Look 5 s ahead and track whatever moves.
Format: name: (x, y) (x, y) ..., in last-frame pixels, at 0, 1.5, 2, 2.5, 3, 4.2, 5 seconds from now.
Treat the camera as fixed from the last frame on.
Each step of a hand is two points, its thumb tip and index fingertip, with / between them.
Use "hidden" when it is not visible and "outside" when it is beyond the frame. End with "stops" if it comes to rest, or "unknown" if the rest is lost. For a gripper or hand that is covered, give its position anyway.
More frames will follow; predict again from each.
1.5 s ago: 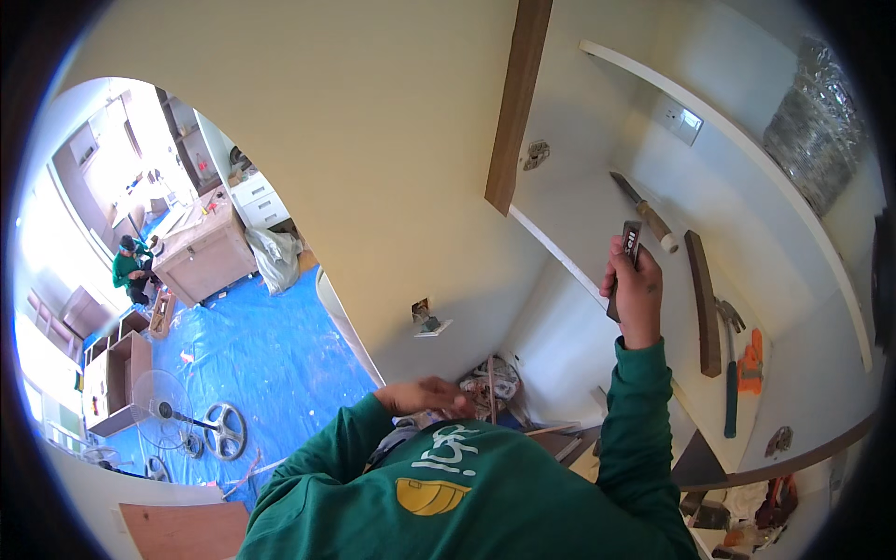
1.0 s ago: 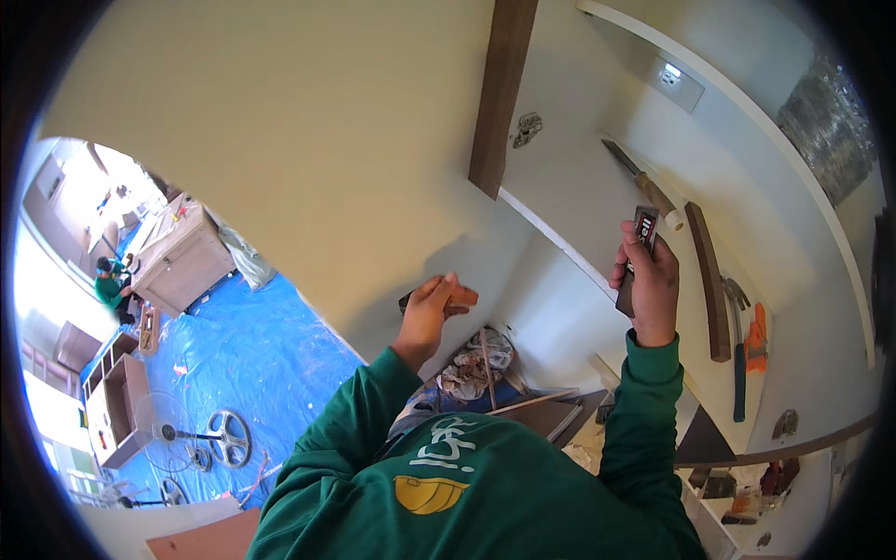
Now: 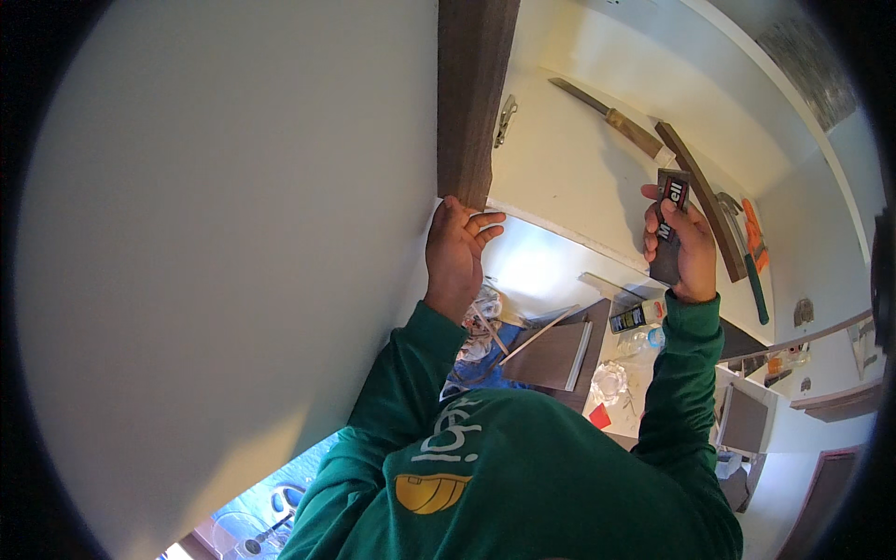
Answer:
MaxSell metal plane blade: (669, 227) (668, 227) (601, 236) (551, 238) (505, 225) (523, 227) (546, 259)
left hand: (447, 198)/(469, 199) (508, 273)/(517, 276) (499, 270)/(515, 276) (490, 271)/(509, 271) (477, 265)/(488, 235) (467, 261)/(488, 246) (501, 292)/(497, 243)
right hand: (669, 201)/(647, 190) (694, 194)/(652, 187) (579, 258)/(593, 212) (531, 261)/(540, 214) (494, 246)/(499, 207) (516, 245)/(523, 206) (567, 249)/(541, 256)

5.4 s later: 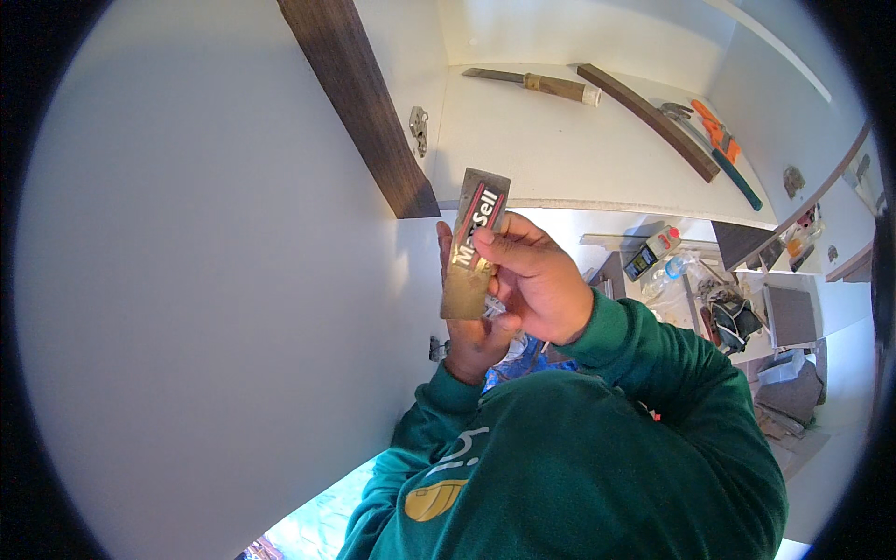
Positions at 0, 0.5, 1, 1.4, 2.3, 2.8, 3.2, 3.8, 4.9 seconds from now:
MaxSell metal plane blade: (475, 244) (450, 275) (365, 226) (348, 151) (347, 110) (361, 137) (341, 129) (354, 127) (348, 133)
left hand: (515, 317)/(479, 250) (462, 286)/(462, 260) (383, 209)/(363, 200) (376, 144)/(361, 150) (354, 109)/(334, 113) (365, 133)/(338, 135) (353, 133)/(340, 141) (364, 134)/(351, 144) (366, 131)/(345, 140)
right hand: (482, 230)/(467, 226) (463, 259)/(444, 263) (483, 124)/(487, 141) (436, 136)/(444, 146) (387, 67)/(396, 83) (394, 99)/(385, 108) (376, 98)/(352, 105) (383, 97)/(354, 100) (376, 73)/(363, 72)

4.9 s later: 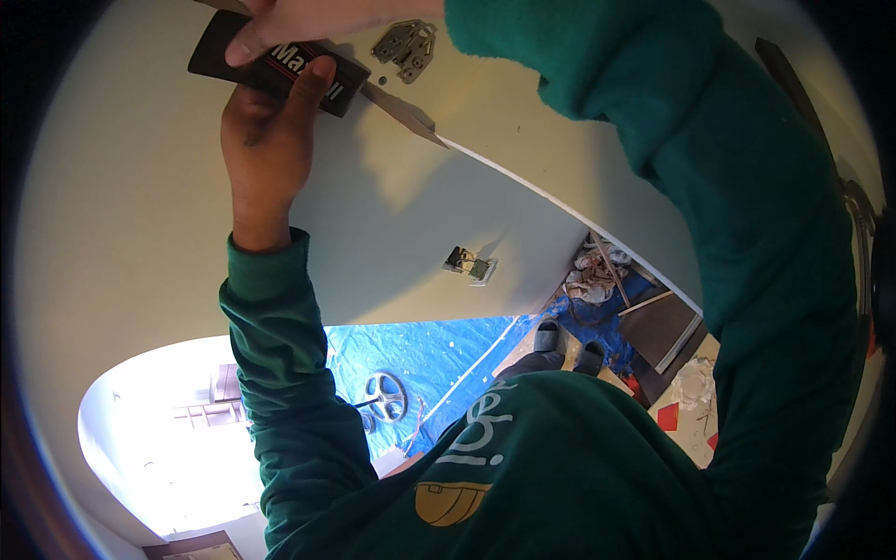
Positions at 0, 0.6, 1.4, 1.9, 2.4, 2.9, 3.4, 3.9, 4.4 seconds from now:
MaxSell metal plane blade: (277, 63) (281, 43) (255, 50) (235, 56) (281, 35) (290, 31) (283, 37) (275, 33) (300, 36)
left hand: (326, 44)/(325, 45) (319, 55)/(322, 43) (294, 57)/(287, 38) (293, 69)/(287, 58) (330, 60)/(327, 42) (343, 42)/(338, 30) (324, 56)/(322, 43) (324, 53)/(317, 35) (336, 54)/(329, 37)
right hand: (250, 22)/outside (258, 59)/(310, 10) (192, 47)/(236, 18) (188, 73)/(248, 11) (269, 11)/(296, 2) (246, 8)/outside (250, 10)/outside (241, 6)/outside outside

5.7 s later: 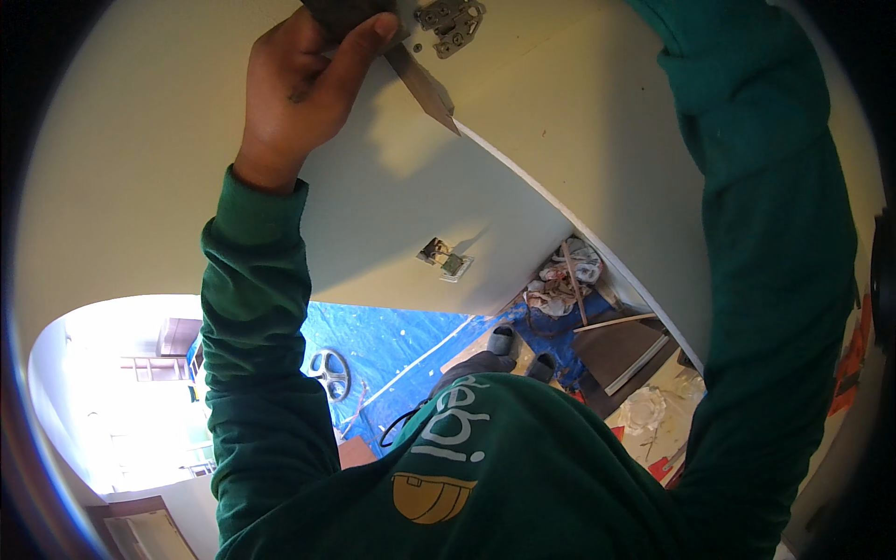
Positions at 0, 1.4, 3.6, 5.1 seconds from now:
MaxSell metal plane blade: (350, 10) (379, 4) hidden hidden
left hand: (373, 30)/(374, 17) (401, 19)/(402, 19) (396, 18)/(387, 27) (400, 18)/(393, 27)

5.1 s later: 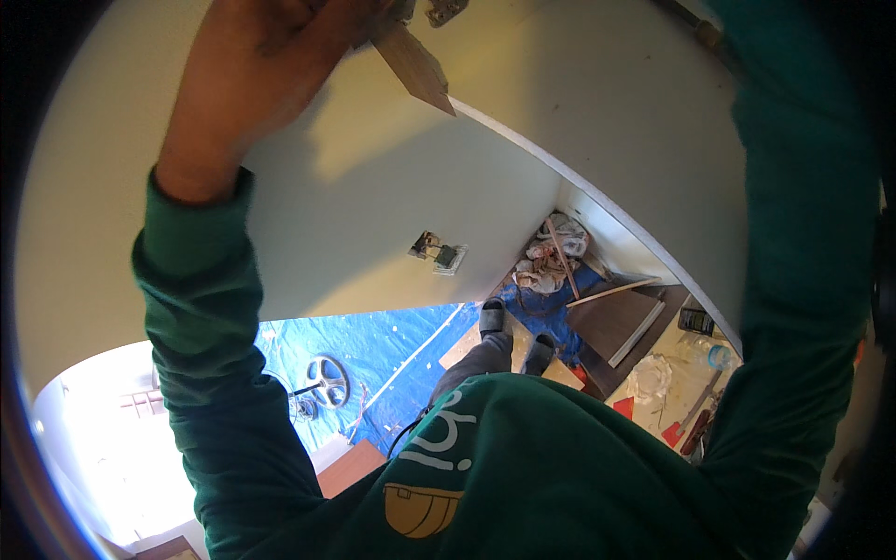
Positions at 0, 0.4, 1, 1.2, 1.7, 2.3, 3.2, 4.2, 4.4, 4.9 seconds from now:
MaxSell metal plane blade: hidden (400, 7) outside outside outside outside outside outside stops
left hand: outside outside/(376, 13) (370, 20)/(364, 11) (357, 34)/(356, 25) (384, 22)/(379, 12) (349, 20)/(344, 16) (364, 27)/(365, 18) (386, 5)/(378, 8) (396, 0)/(385, 3) (378, 32)/(372, 20)

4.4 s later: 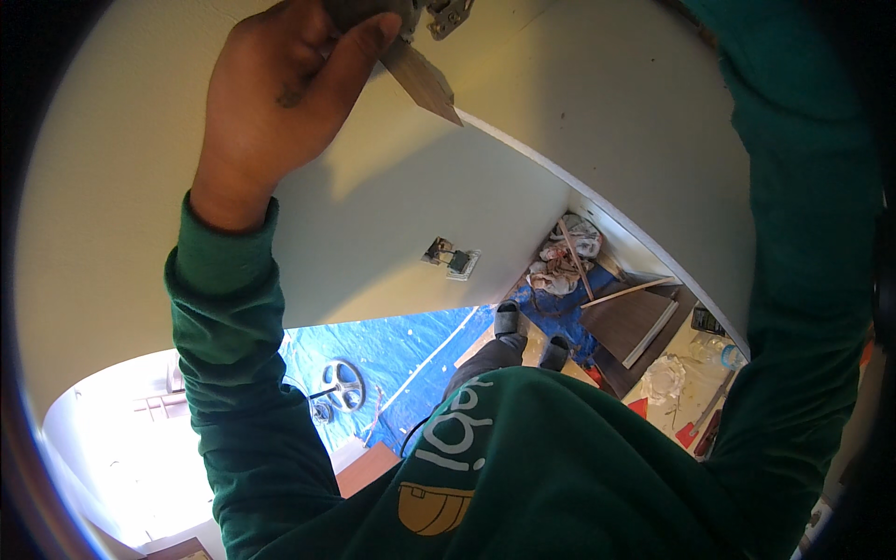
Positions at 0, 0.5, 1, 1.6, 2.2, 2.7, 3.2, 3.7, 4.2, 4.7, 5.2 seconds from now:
MaxSell metal plane blade: (370, 8) (367, 8) outside (376, 4) (372, 6) outside stops
left hand: (395, 14)/(385, 16) (380, 45)/(374, 32) (335, 10)/outside (384, 35)/(385, 21) (384, 30)/(386, 23) (365, 35)/(367, 18) (368, 36)/(363, 23) (364, 37)/(357, 28) (370, 33)/(372, 17) (364, 37)/(359, 37) (373, 36)/(370, 26)

